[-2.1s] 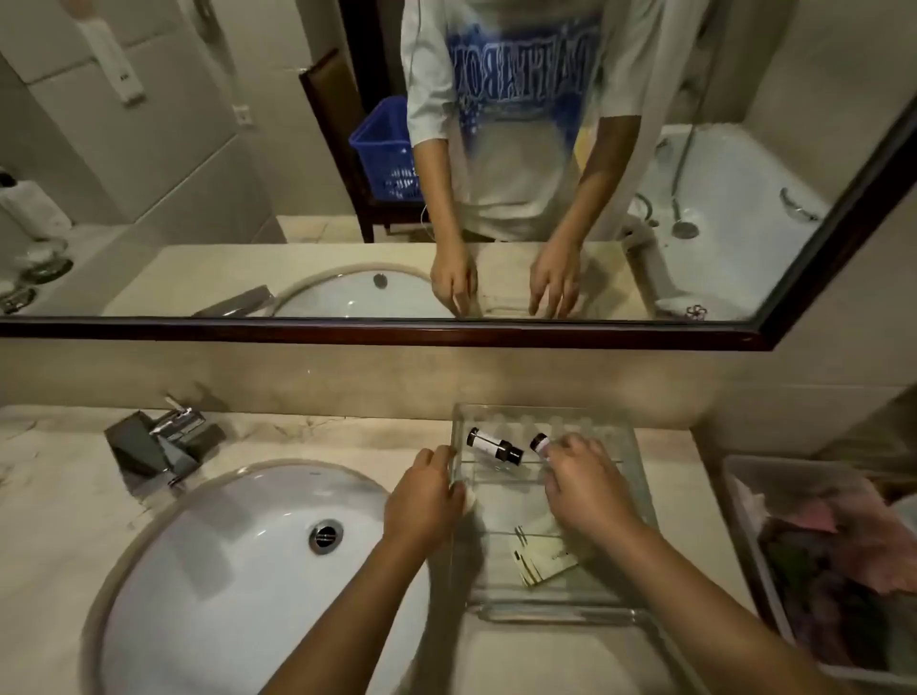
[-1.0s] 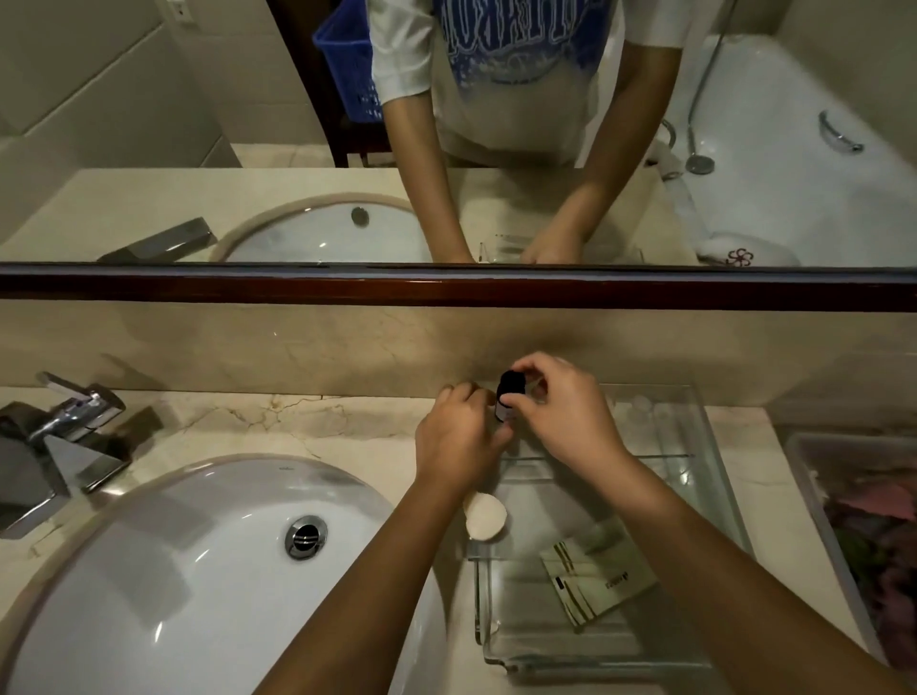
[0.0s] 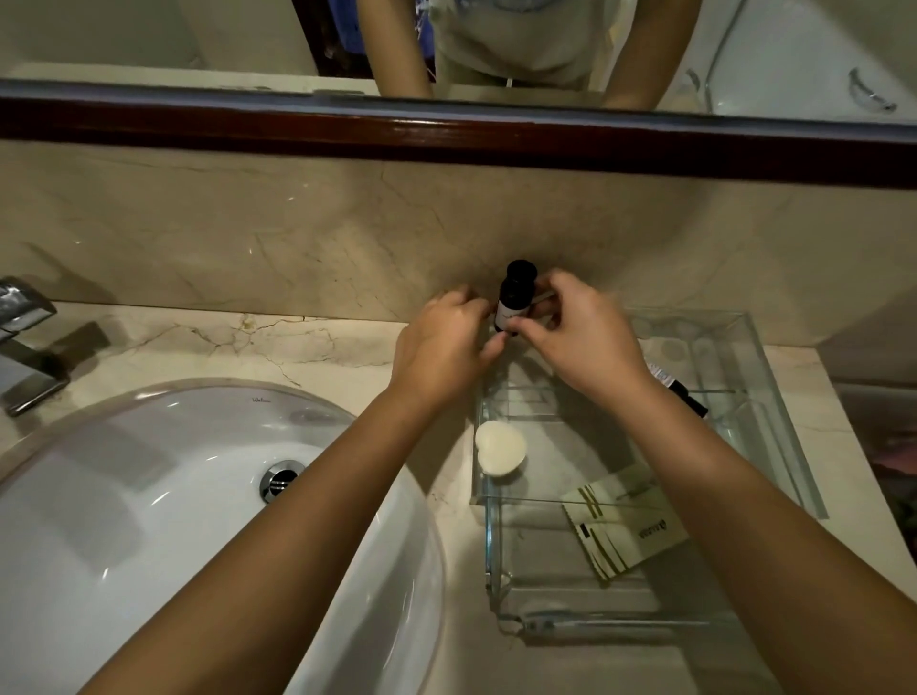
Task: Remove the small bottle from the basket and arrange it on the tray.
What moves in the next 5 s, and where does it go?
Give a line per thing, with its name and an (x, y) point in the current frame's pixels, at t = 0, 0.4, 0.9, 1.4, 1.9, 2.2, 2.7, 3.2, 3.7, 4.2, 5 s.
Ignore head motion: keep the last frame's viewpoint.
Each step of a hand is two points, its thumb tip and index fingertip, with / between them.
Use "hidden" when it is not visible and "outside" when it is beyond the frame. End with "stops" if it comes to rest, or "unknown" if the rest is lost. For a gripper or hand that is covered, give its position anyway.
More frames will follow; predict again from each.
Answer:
small dark bottle with white label: (676, 391) (676, 391) (651, 376) (642, 351) (609, 342) (583, 317) (566, 295) (566, 293) (565, 293) (564, 294) (580, 304)
left hand: (506, 322)/(489, 311) (508, 323)/(493, 310) (562, 360)/(566, 328) (632, 377)/(605, 345) (599, 357)/(582, 337) (523, 343)/(496, 348) (537, 320)/(500, 294) (525, 322)/(502, 302) (529, 323)/(504, 297) (528, 322)/(504, 291) (423, 464)/(435, 452)
right hand: (503, 315)/(524, 293) (510, 319)/(531, 290) (646, 390)/(657, 352) (619, 348)/(664, 351) (589, 370)/(599, 343) (558, 334)/(568, 313) (546, 309)/(559, 290) (544, 311)/(560, 296) (546, 314)/(561, 303) (543, 320)/(573, 299) (773, 433)/(747, 409)

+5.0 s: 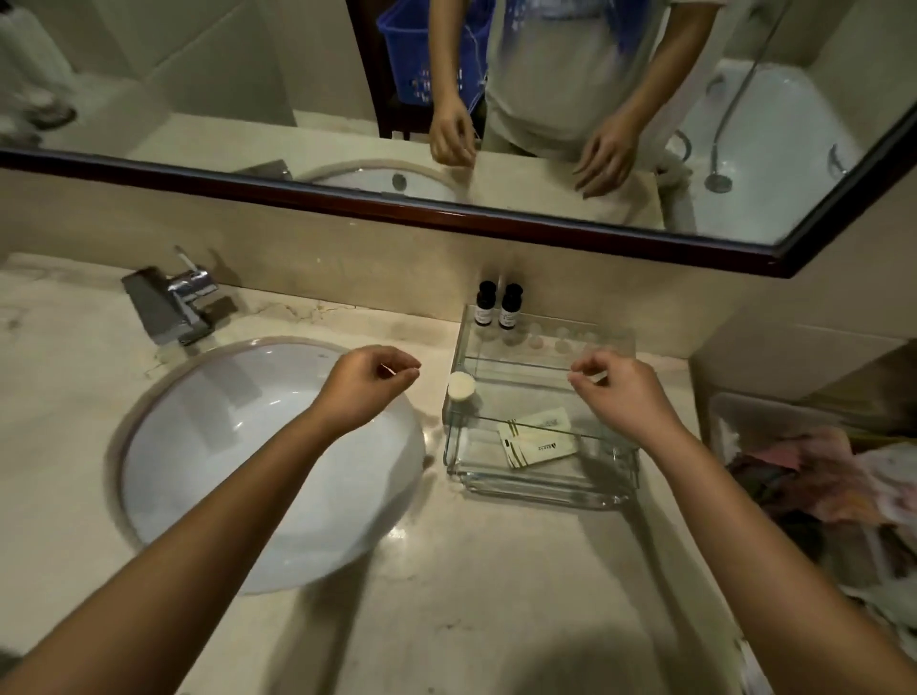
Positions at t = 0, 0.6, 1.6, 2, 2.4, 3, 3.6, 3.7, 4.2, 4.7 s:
left hand: (415, 366)/(421, 364) (207, 544)/(226, 525) unknown
right hand: (568, 368)/(568, 362) (359, 416)/(360, 410) unknown

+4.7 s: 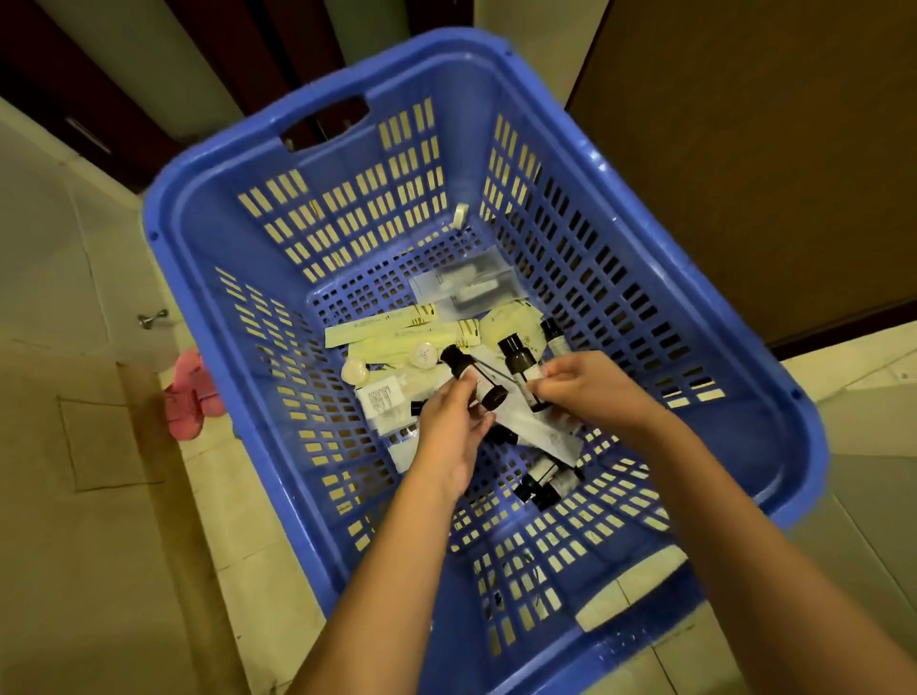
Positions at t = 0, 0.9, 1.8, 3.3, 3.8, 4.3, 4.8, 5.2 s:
small dark bottle with white label: (473, 377) (540, 430) hidden hidden hidden hidden hidden hidden
small dark bottle with white label: (523, 371) (596, 466) hidden hidden hidden hidden hidden hidden
left hand: (475, 374)/(482, 377) (570, 462)/(559, 432) unknown
right hand: (525, 387)/(536, 398) (552, 510)/(579, 471) unknown

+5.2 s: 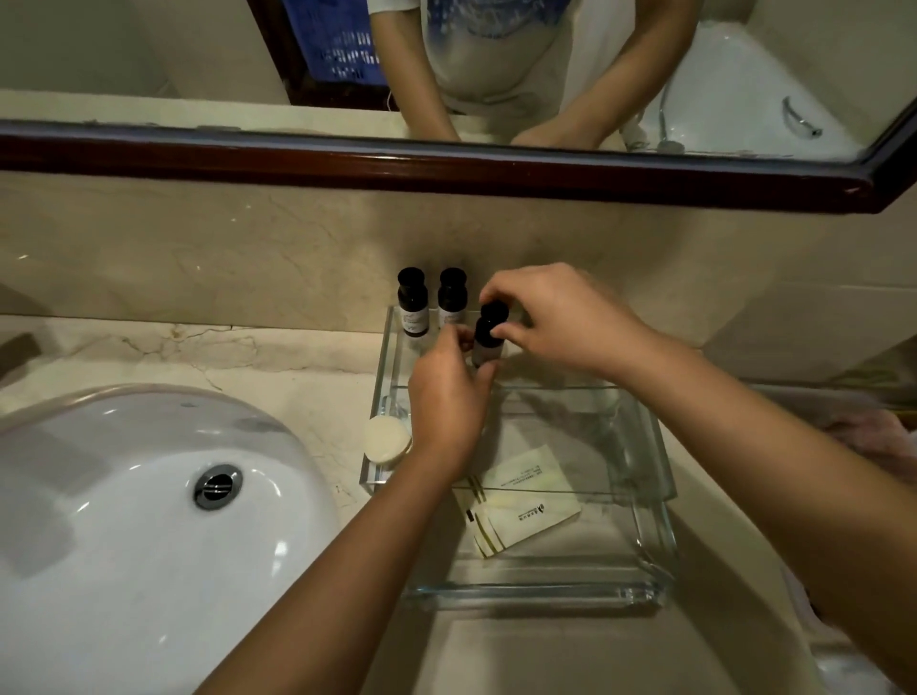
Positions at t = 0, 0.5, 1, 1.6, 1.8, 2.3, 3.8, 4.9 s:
small dark bottle with white label: (489, 334) (494, 309) (494, 307) (494, 305) (495, 305) (495, 305) (495, 305) hidden
small dark bottle with white label: (534, 319) (534, 319) (534, 319) (534, 319) (534, 319) (539, 308) (583, 312) hidden
left hand: (498, 354)/(474, 328) (510, 373)/(504, 330) (515, 365)/(496, 328) (519, 364)/(497, 328) (526, 376)/(508, 344) (562, 368)/(545, 331) (439, 510)/(437, 453) unknown
right hand: (488, 324)/(475, 299) (489, 293)/(484, 266) (490, 295)/(484, 270) (494, 293)/(487, 258) (547, 265)/(545, 227) (529, 311)/(539, 270) (583, 435)/(574, 425) unknown

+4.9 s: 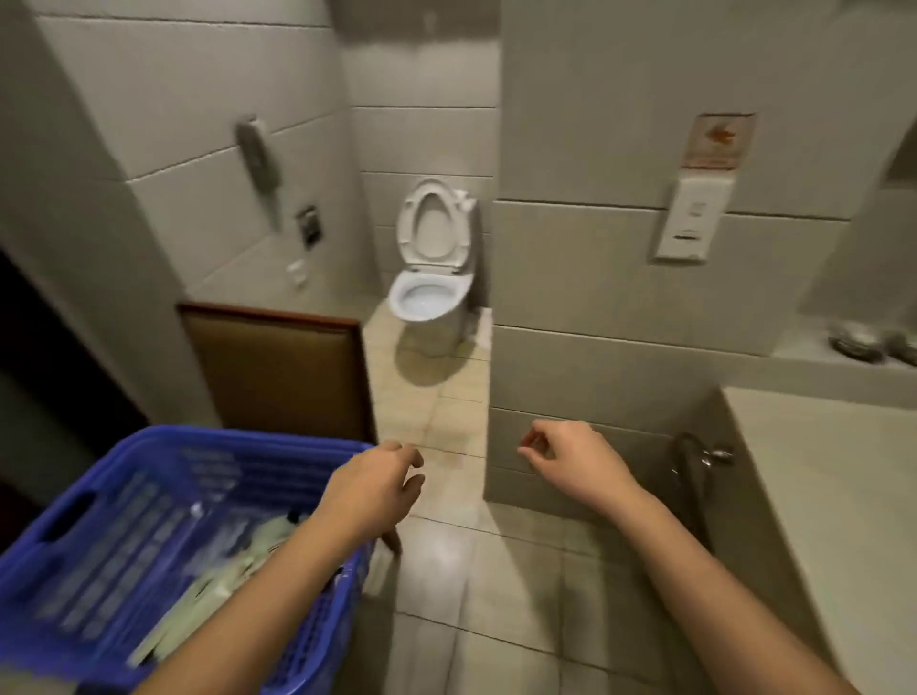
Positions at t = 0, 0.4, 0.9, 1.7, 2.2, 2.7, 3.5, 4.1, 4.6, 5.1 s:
small dark bottle with white label: hidden (342, 587) (342, 587) (342, 587) (342, 587) (342, 587) (349, 576) (272, 553) (217, 453) (235, 399)
small dark bottle with white label: hidden hidden (291, 553) (317, 585) (328, 599) (335, 598) (277, 518) (259, 505) (233, 418) (256, 375)
left hand: (424, 463)/(423, 449) (271, 488)/(266, 483) (182, 610)/(181, 611) (250, 606)/(252, 611) (315, 623)/(315, 619) (327, 628)/(323, 615) (351, 580)/(350, 595) (281, 552)/(287, 558) (214, 463)/(221, 454) (227, 391)/(237, 398)
right hand: (517, 444)/(520, 446) (363, 439)/(365, 440) (317, 513)/(318, 517) (300, 584)/(305, 588) (335, 581)/(334, 586) (343, 576)/(341, 583) (284, 526)/(288, 528) (260, 514)/(270, 518) (239, 435)/(247, 424) (256, 396)/(262, 384)

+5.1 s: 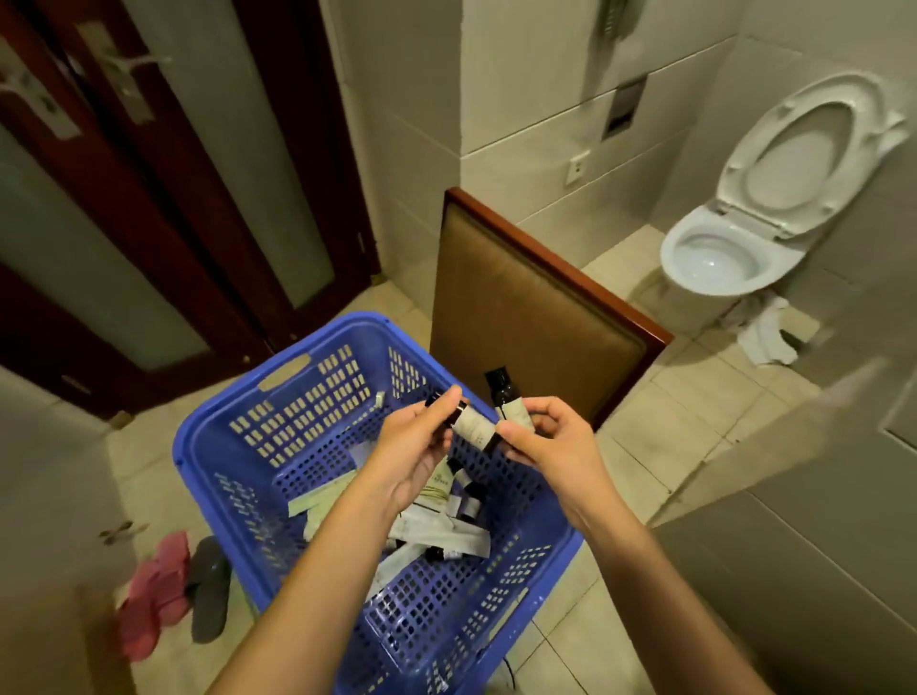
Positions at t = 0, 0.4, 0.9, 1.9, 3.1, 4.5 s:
small dark bottle with white label: (468, 423) (473, 496) outside hidden hidden hidden
small dark bottle with white label: (510, 406) (507, 482) outside hidden hidden hidden
left hand: (461, 391)/(468, 403) (476, 478)/(500, 477) outside unknown
right hand: (493, 422)/(508, 406) (477, 489)/(503, 489) outside unknown

